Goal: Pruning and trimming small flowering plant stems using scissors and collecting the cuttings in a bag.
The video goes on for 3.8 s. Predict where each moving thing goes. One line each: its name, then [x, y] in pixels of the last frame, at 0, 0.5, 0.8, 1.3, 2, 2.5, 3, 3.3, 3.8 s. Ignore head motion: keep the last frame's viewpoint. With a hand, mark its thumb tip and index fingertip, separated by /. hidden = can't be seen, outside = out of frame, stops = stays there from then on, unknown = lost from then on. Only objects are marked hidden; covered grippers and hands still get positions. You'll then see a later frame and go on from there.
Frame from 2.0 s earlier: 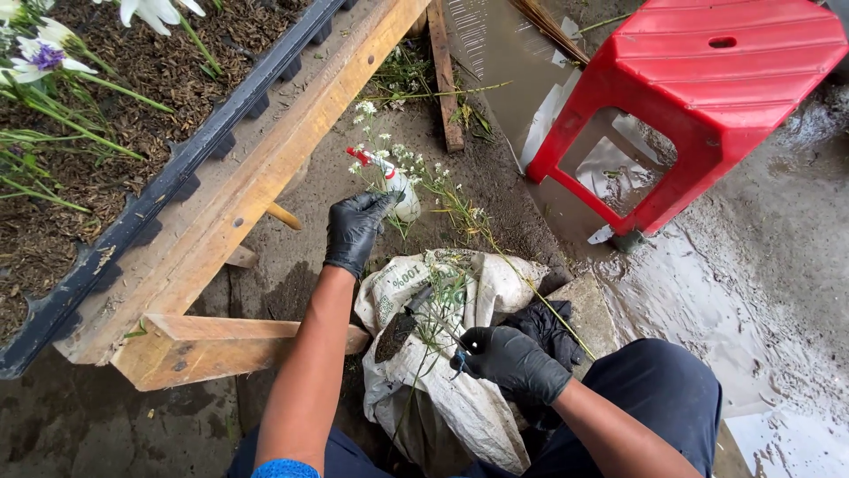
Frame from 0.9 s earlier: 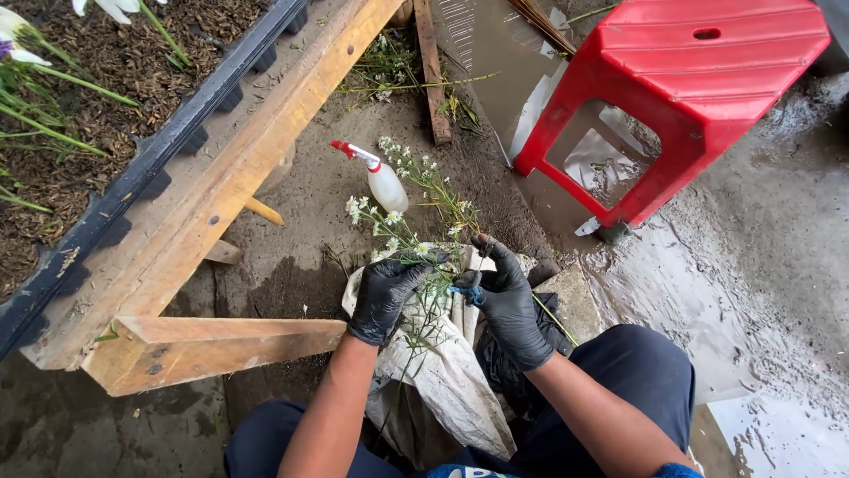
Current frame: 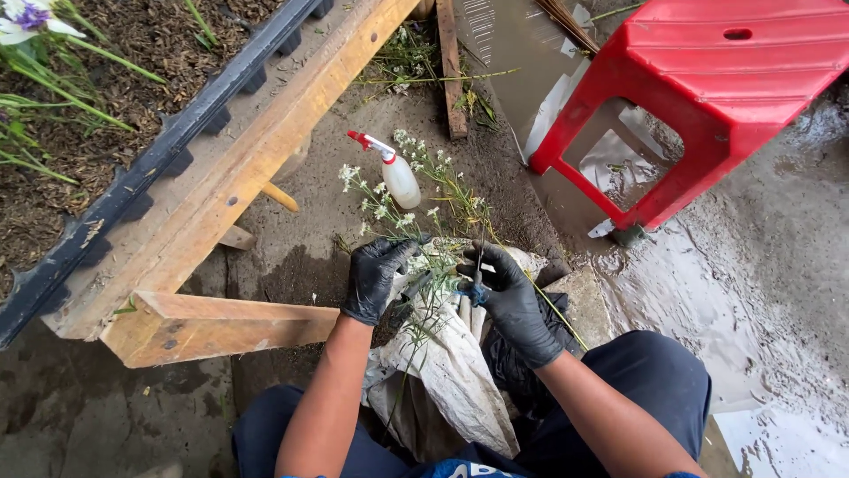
scissors with blue handles: [479, 270] [488, 249] [476, 244] [475, 228] [459, 258] [464, 254] [458, 249] [487, 228] [483, 236]
sprig of small white daisies: [378, 204] [362, 217] [353, 230] [347, 237] [385, 224] [379, 218] [413, 204] [455, 193] [451, 210]
long green leafy flower stem: [426, 305] [429, 308] [427, 312] [426, 306] [426, 315] [425, 315] [423, 322] [426, 322] [417, 335]
left hand: [425, 244]/[415, 262] [415, 244]/[414, 252] [400, 254]/[399, 261] [417, 252]/[410, 264] [437, 267]/[430, 260] [427, 246]/[420, 255] [436, 242]/[431, 235] [434, 253]/[424, 244] [467, 257]/[460, 253]
right hand: [459, 287]/[472, 241] [463, 265]/[488, 227] [462, 269]/[480, 234] [460, 253]/[476, 219] [446, 286]/[455, 240] [457, 273]/[476, 223] [455, 263]/[475, 220] [469, 251]/[501, 209] [464, 258]/[496, 213]

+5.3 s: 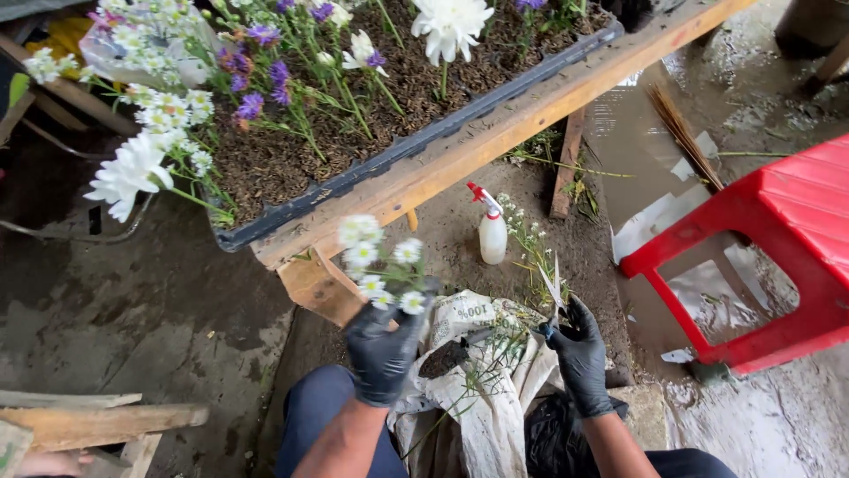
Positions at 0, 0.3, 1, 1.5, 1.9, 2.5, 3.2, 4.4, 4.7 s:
scissors with blue handles: [557, 304] [545, 311] [515, 326] [512, 332] [512, 330] [512, 337] [521, 339] [624, 309] [631, 302]
sprig of small white daisies: [382, 266] [93, 179] [186, 65] [179, 73] [181, 65] [178, 75] [185, 94] [197, 134] [197, 134]
long green leafy flower stem: [486, 368] [486, 368] [486, 368] [486, 368] [486, 368] [486, 368] [486, 368] [482, 347] [469, 298]
left hand: [421, 306]/[418, 297] [248, 211]/[245, 245] [246, 125]/[241, 140] [228, 140]/[243, 151] [250, 115]/[239, 135] [244, 131]/[244, 149] [253, 145]/[231, 144] [451, 378]/[448, 379] [464, 332]/[460, 328]
right hand: [546, 327]/[568, 298] [539, 332]/[555, 302] [516, 350]/[525, 312] [518, 356]/[524, 315] [517, 355]/[525, 316] [515, 355]/[520, 319] [521, 352]/[525, 318] [606, 318]/[626, 301] [604, 323]/[624, 298]

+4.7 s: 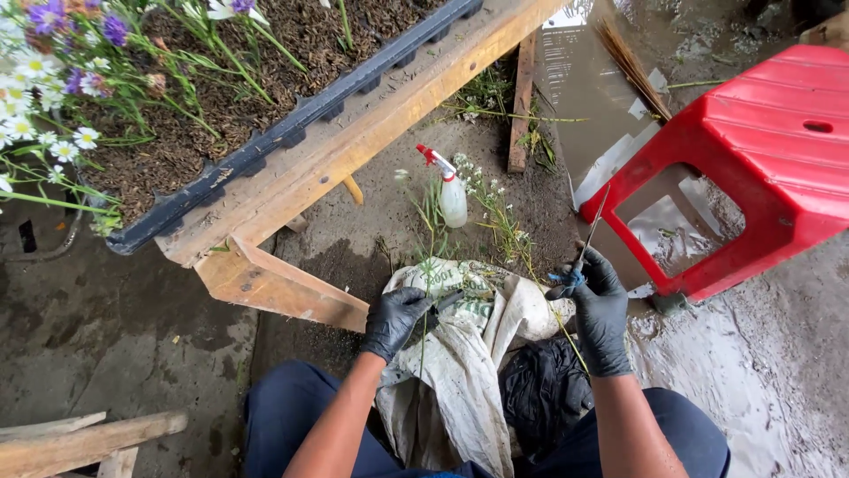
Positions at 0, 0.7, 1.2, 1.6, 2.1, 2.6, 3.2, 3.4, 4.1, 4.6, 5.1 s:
scissors with blue handles: [585, 247] [543, 276] [573, 275] [576, 247] [549, 291] [547, 254] [547, 214] [543, 212] [522, 237] [534, 276] [528, 303]
long green leafy flower stem: [428, 266] [456, 220] [477, 208] [475, 204] [472, 196] [475, 168] [495, 205] [489, 208] [456, 219] stops
left hand: [429, 300]/[425, 296] [452, 269]/[448, 259] [469, 259]/[466, 251] [474, 245]/[471, 234] [478, 231]/[472, 226] [483, 209]/[476, 204] [499, 244]/[490, 229] [502, 252]/[491, 237] [469, 238]/[466, 242] [460, 245]/[463, 232] [457, 251]/[462, 237]
right hand: [561, 272]/[579, 245] [536, 302]/[541, 267] [554, 300]/[563, 262] [556, 259]/[580, 227] [543, 324]/[537, 280] [518, 279]/[540, 244] [529, 215]/[559, 183] [518, 215]/[553, 184] [491, 248]/[532, 213] [516, 292]/[534, 266] [512, 323]/[519, 286]

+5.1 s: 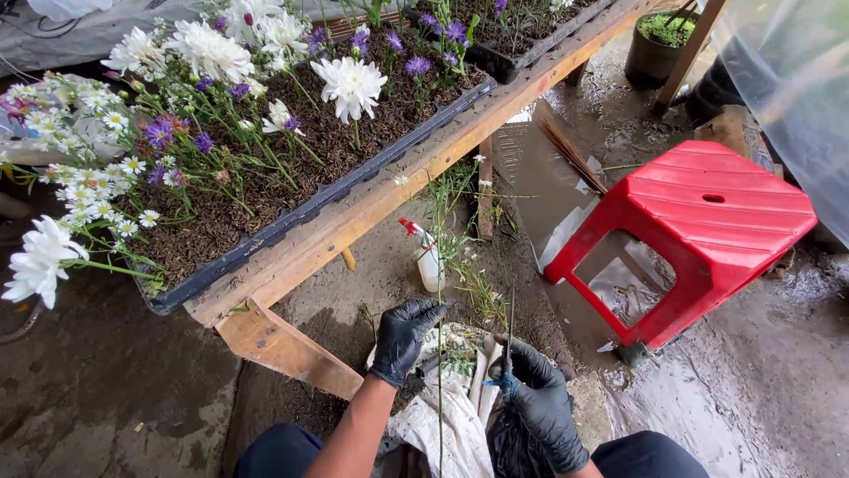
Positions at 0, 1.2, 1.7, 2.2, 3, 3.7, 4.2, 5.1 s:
scissors with blue handles: [508, 353] [701, 188] [789, 242] hidden hidden hidden hidden hidden
long green leafy flower stem: [439, 285] [451, 252] [423, 197] [369, 42] outside hidden hidden hidden
left hand: [442, 310]/[445, 298] [436, 308]/[437, 294] [385, 279]/[384, 259] [259, 205]/[277, 161] unknown
right hand: [496, 373]/[499, 339] [692, 241]/[676, 181] [821, 320]/[731, 271] unknown

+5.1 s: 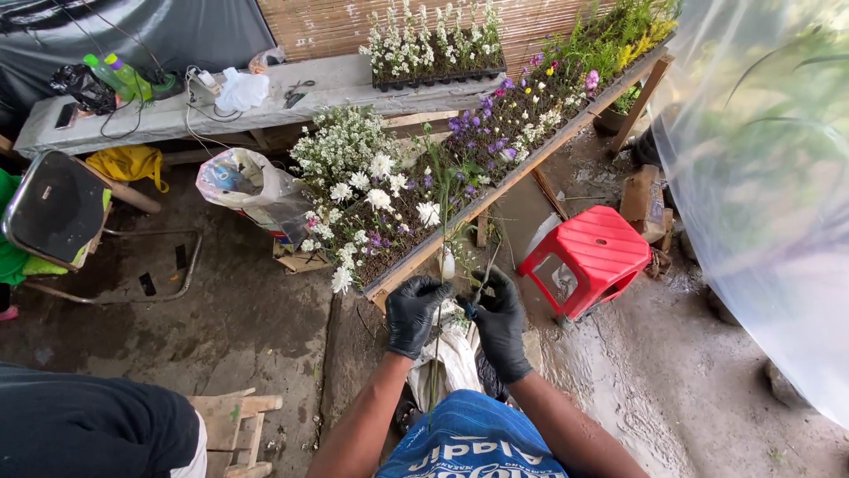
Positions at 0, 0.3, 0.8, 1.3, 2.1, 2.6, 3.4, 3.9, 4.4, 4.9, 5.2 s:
scissors with blue handles: [482, 284] [501, 275] [481, 272] [496, 293] [474, 314] [509, 266] [488, 211] [514, 234] [500, 194] stops
long green leafy flower stem: [442, 259] [449, 258] [453, 265] [445, 255] [443, 244] [447, 244] [462, 250] [448, 252] [469, 257] stops
left hand: [453, 286]/[443, 286] [460, 288]/[448, 288] [469, 293]/[460, 293] [458, 285]/[453, 284] [433, 259]/[447, 248] [457, 264]/[452, 264] [471, 274]/[463, 271] [461, 269]/[452, 269] [479, 278]/[468, 276] [479, 282]/[470, 280] [482, 285]/[472, 282]
right hand: [460, 295]/[489, 263] [480, 282]/[514, 248] [461, 278]/[496, 244] [475, 299]/[505, 268] [460, 324]/[472, 296] [488, 274]/[521, 238] [480, 230]/[509, 190] [494, 252]/[535, 213] [487, 220]/[524, 188] stops

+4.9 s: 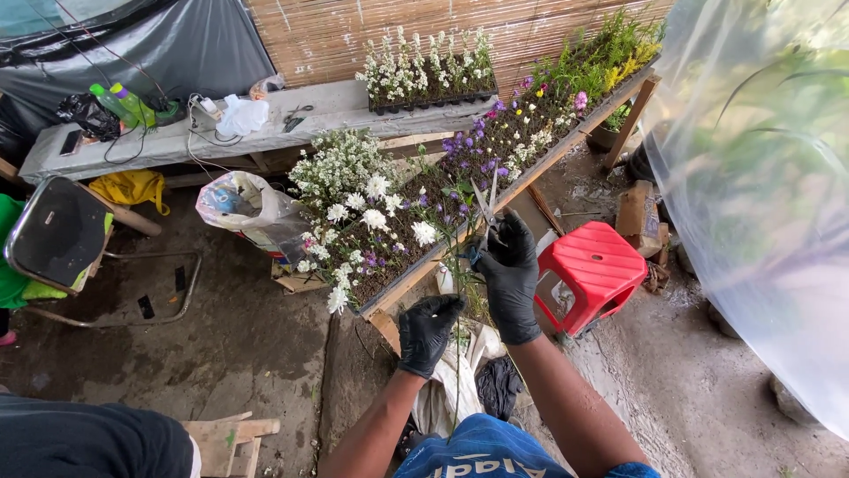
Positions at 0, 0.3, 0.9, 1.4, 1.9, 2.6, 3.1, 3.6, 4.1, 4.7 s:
scissors with blue handles: [487, 218] [486, 216] [476, 235] [546, 247] [463, 334] [453, 333] [451, 329] [452, 322] [470, 225] [466, 215]
long green leafy flower stem: [459, 279] [460, 279] [455, 281] [437, 274] [458, 265] [438, 266] [441, 269] [433, 257] [446, 265] [452, 270]
left hand: [470, 299]/[461, 298] [473, 303]/[463, 300] [469, 297]/[460, 296] [446, 284]/[439, 285] [470, 280]/[466, 280] [442, 272]/[442, 268] [435, 284]/[438, 282] [441, 279]/[442, 272] [457, 278]/[447, 277] [464, 284]/[456, 282]
right hand: [470, 242]/[508, 207] [471, 242]/[505, 209] [469, 260]/[503, 221] [533, 274]/[568, 249] [461, 353]/[475, 326] [450, 356]/[460, 325] [449, 351]/[458, 319] [457, 346]/[467, 315] [465, 246]/[494, 209] [465, 235]/[490, 200]

